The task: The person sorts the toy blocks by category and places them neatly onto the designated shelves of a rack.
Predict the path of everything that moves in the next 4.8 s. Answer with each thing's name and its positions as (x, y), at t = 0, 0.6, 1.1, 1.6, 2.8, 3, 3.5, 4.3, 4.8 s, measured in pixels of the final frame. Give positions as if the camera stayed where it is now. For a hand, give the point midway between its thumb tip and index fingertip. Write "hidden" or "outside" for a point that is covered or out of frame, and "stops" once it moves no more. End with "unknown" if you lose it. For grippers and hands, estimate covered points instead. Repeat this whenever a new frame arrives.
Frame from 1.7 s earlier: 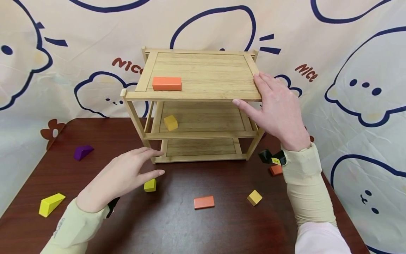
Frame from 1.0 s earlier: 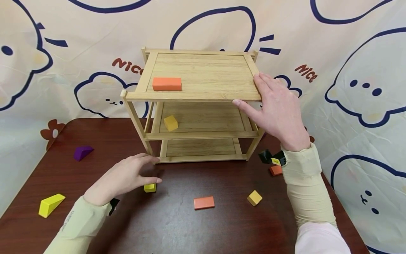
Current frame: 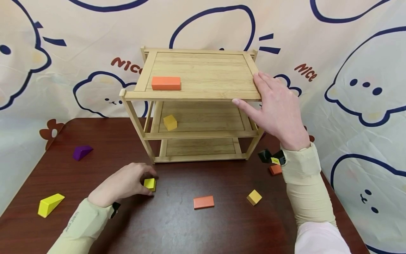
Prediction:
bright yellow cube: (150, 185) (150, 185) (150, 184) (151, 181) (162, 168) (165, 167) (169, 163) (173, 159) (175, 155)
left hand: (152, 186) (151, 187) (150, 186) (152, 182) (161, 169) (164, 168) (167, 165) (171, 160) (174, 157)

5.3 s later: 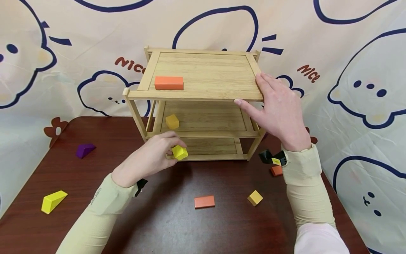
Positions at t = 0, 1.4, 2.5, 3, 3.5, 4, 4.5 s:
bright yellow cube: (180, 152) (189, 133) (191, 120) stops
left hand: (176, 153) (187, 134) (190, 122) stops

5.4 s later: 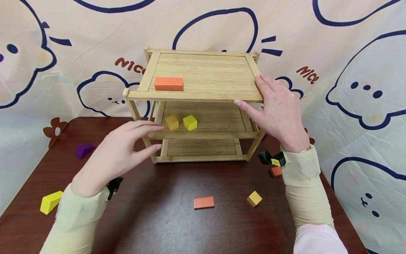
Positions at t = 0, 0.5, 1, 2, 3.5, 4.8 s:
purple triangular block: (84, 151) (84, 151) (84, 151) (84, 151) (90, 148) (114, 151)
left hand: (157, 138) (116, 133) (85, 128) (81, 143) (84, 148) (110, 152)

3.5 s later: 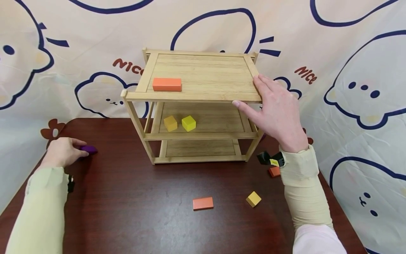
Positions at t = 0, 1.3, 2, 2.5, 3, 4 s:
purple triangular block: (88, 150) (112, 152) (126, 160) (138, 164) (150, 164) (169, 160)
left hand: (82, 149) (108, 153) (122, 161) (133, 165) (146, 165) (166, 160)

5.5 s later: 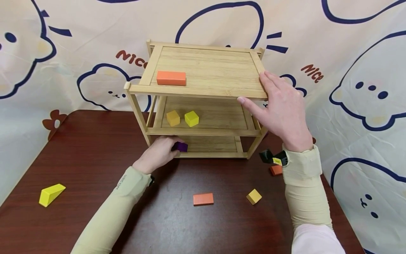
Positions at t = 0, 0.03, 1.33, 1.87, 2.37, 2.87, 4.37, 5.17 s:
left hand: (177, 147) (177, 146) (174, 152) (140, 157) (102, 154) (74, 168) unknown

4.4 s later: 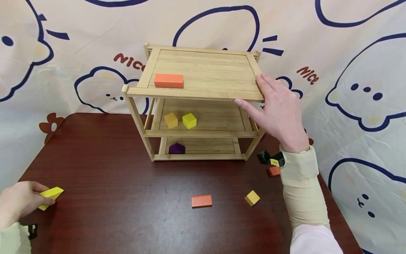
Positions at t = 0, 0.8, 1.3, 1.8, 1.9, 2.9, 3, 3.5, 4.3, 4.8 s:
yellow wedge block: hidden hidden (78, 176) (90, 170) (91, 168) (115, 161) (117, 161) (123, 160) (138, 160) (147, 162)

